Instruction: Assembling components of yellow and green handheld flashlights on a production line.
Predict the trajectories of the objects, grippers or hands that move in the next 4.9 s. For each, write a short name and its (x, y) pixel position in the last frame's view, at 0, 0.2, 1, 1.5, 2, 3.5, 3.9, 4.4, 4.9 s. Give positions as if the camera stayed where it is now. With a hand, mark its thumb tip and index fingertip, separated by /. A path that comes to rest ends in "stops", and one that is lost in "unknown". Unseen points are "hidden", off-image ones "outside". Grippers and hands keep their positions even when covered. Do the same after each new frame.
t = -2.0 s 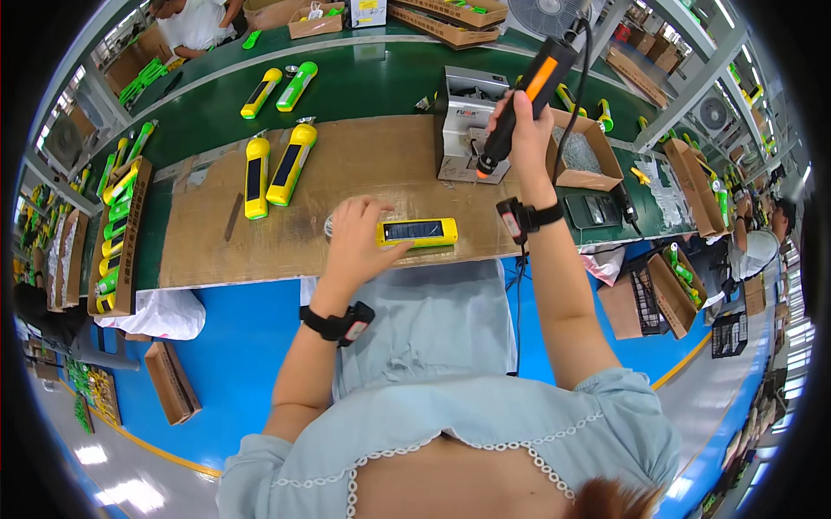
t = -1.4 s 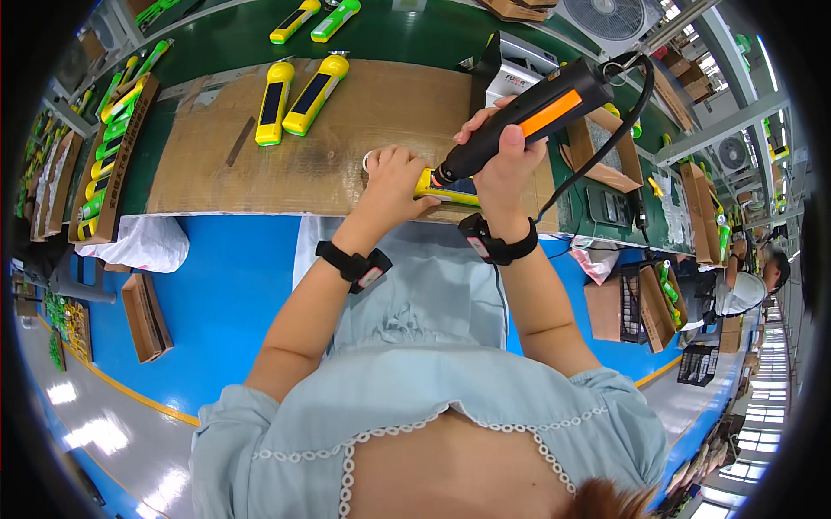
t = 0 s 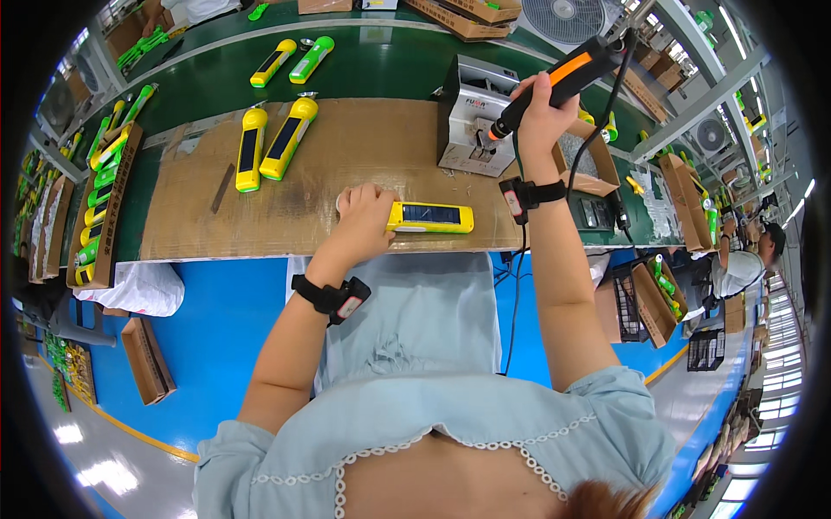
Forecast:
black and orange electric screwdriver: (552, 87) (542, 82) (470, 117) (450, 120) (450, 116) (563, 96) (550, 116) (544, 89) (545, 147)
yellow and green flashlight: (418, 217) (418, 218) (409, 217) (404, 216) (402, 212) (437, 59) stops
yellow and green flashlight: (312, 60) (312, 60) (312, 60) (312, 60) (312, 60) (400, 121) (399, 190) (413, 224) (411, 206)
left hand: (388, 232)/(396, 200) (382, 232)/(396, 200) (378, 233)/(395, 194) (382, 233)/(389, 198) (379, 232)/(384, 199) (364, 146)/(376, 130) (384, 240)/(382, 208) (422, 266)/(428, 227) (444, 223)/(435, 196)
right hand: (536, 73)/(544, 78) (524, 70)/(533, 77) (448, 122)/(439, 109) (429, 125)/(420, 121) (429, 125)/(420, 123) (545, 90)/(548, 91) (540, 107)/(530, 105) (520, 78)/(529, 81) (532, 144)/(520, 136)

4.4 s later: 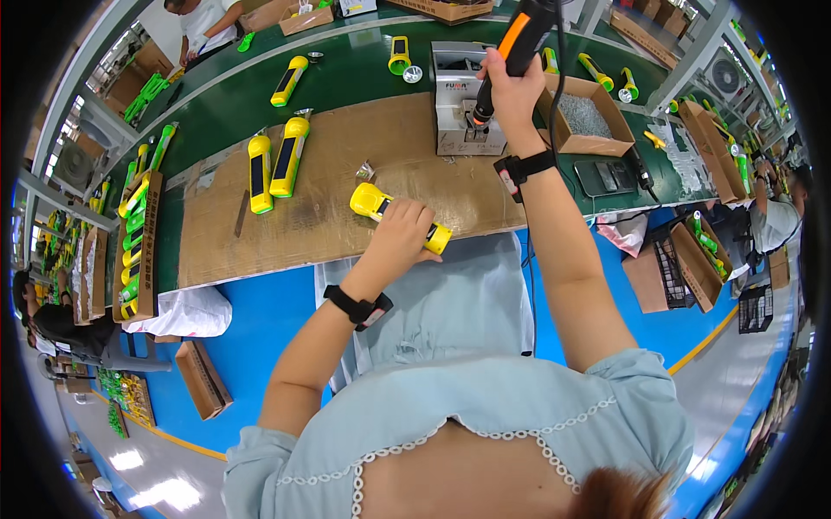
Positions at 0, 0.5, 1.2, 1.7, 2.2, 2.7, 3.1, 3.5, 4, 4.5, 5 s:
black and orange electric screwdriver: (514, 54) (521, 115) (497, 132) (503, 135) (524, 49) (501, 65) (490, 99) (483, 103) (499, 113) (491, 116) (471, 111)
yellow and green flashlight: (400, 218) (400, 201) (395, 200) (400, 205) (405, 206) (411, 209) (408, 211) (406, 210) (402, 221) (401, 222) (396, 207)
left hand: (435, 256)/(433, 217) (452, 210)/(438, 185) (452, 210)/(438, 188) (462, 215)/(444, 192) (455, 220)/(436, 198) (453, 221)/(435, 193) (453, 219)/(435, 194) (454, 219)/(436, 195) (452, 231)/(442, 200) (450, 233)/(444, 202) (458, 217)/(440, 195)
right hand: (485, 50)/(498, 51) (504, 114)/(496, 109) (471, 143)/(478, 134) (488, 145)/(485, 130) (497, 46)/(507, 49) (481, 63)/(483, 66) (465, 108)/(469, 104) (458, 112)/(462, 107) (517, 120)/(468, 118) (501, 127)/(462, 119) (454, 128)/(451, 126)

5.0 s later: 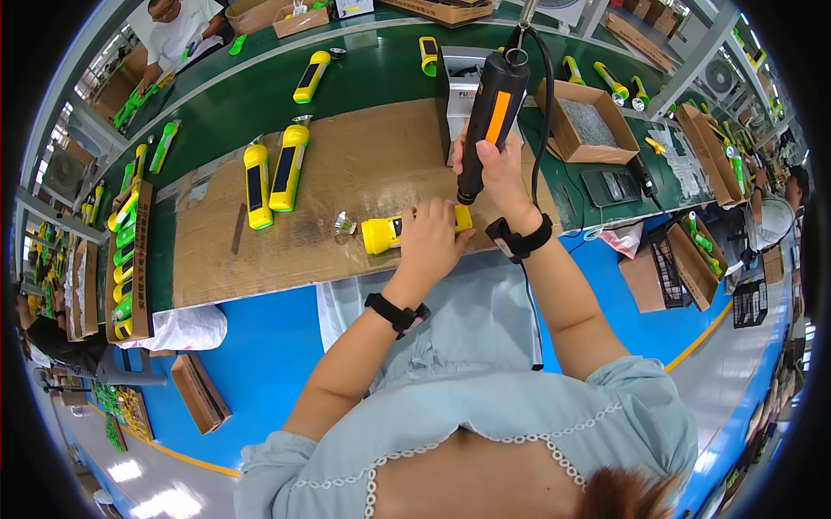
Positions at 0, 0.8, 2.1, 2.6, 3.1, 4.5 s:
black and orange electric screwdriver: (491, 123) (558, 78) (447, 143) (420, 150) (425, 152) (471, 128)
left hand: (469, 230)/(450, 208) (466, 229)/(449, 204) (409, 240)/(393, 209) (410, 240)/(395, 213) (414, 244)/(398, 214) (384, 253)/(394, 216)
right hand: (475, 142)/(467, 137) (547, 76)/(536, 66) (438, 157)/(418, 133) (398, 175)/(396, 151) (410, 177)/(399, 155) (465, 125)/(443, 118)

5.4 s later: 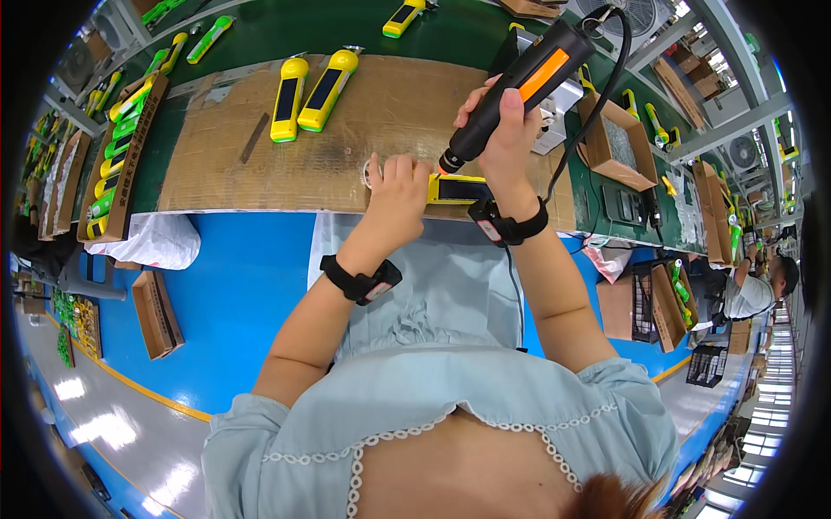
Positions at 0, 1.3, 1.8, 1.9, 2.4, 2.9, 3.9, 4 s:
black and orange electric screwdriver: (517, 95) (616, 153) (625, 170) (638, 169) (608, 72) (622, 147) (586, 151) (586, 151)
yellow and green flashlight: (441, 188) (437, 139) (491, 34) stops
yellow and green flashlight: (403, 18) (403, 18) (401, 21) (409, 28) (434, 162) (455, 184) stops
left hand: (406, 202)/(429, 169) (415, 178)/(400, 143) (404, 45)/(404, 32) (412, 50)/(414, 38) (446, 216)/(450, 171) (488, 203)/(486, 172) stops
right hand: (508, 90)/(487, 84) (605, 173)/(582, 140) (595, 179)/(595, 154) (608, 170)/(612, 150) (587, 64)/(588, 66) (623, 162)/(594, 121) (572, 166)/(558, 142) (572, 166)/(557, 141)

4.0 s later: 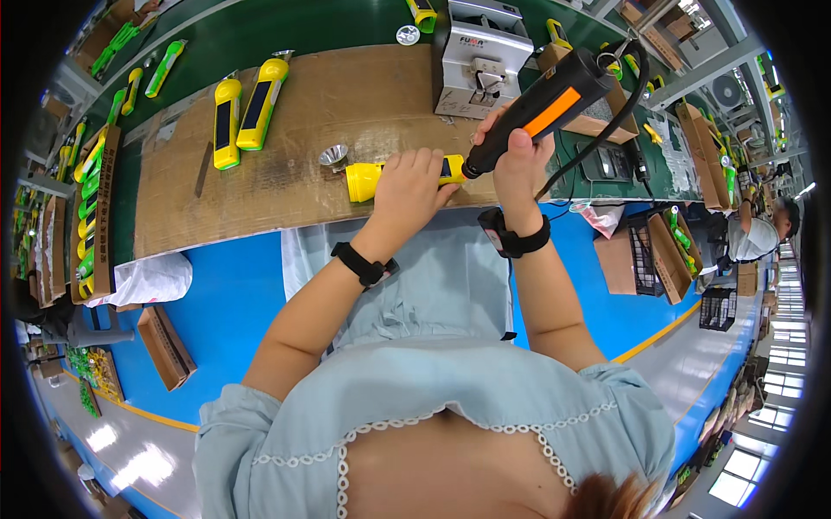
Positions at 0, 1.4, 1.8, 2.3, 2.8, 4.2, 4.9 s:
black and orange electric screwdriver: (539, 113) (558, 46) (577, 12) (567, 34) (622, 57) (560, 88) (530, 70)
left hand: (451, 187)/(440, 155) (453, 189)/(443, 156) (451, 192)/(441, 158) (455, 190)/(443, 154) (468, 110)/(465, 106) (455, 189)/(452, 156) (452, 182)/(448, 153)
right hand: (520, 135)/(506, 106) (537, 38)/(548, 32) (579, 1)/(561, 3) (582, 24)/(546, 23) (664, 75)/(601, 30) (559, 104)/(529, 79) (497, 76)/(505, 68)

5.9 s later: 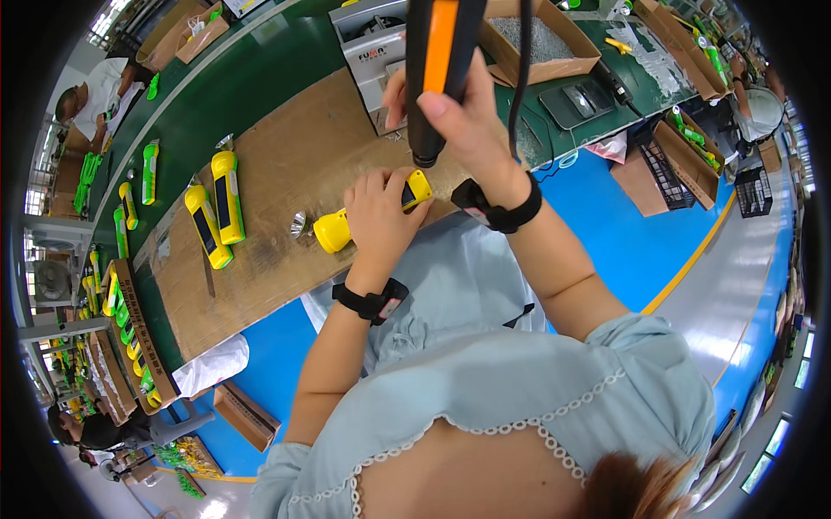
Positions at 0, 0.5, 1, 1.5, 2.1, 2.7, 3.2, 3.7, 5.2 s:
black and orange electric screwdriver: (438, 65) (460, 55) (448, 5) (425, 5) outside (347, 157) (341, 157) (339, 150) outside
yellow and green flashlight: (373, 210) (375, 214) (372, 213) (364, 214) (366, 212) (357, 216) (357, 220) (357, 221) (387, 200)
left hand: (425, 200)/(410, 172) (424, 207)/(415, 180) (426, 201)/(415, 172) (419, 195)/(397, 167) (371, 230)/(346, 206) (369, 228)/(346, 202) (370, 227)/(347, 201) (370, 227)/(348, 201) (365, 231)/(361, 193)
right hand: (418, 97)/(413, 49) (428, 53)/(418, 29) outside outside outside (321, 167)/(325, 132) (311, 153)/(317, 136) (307, 154)/(315, 137) outside

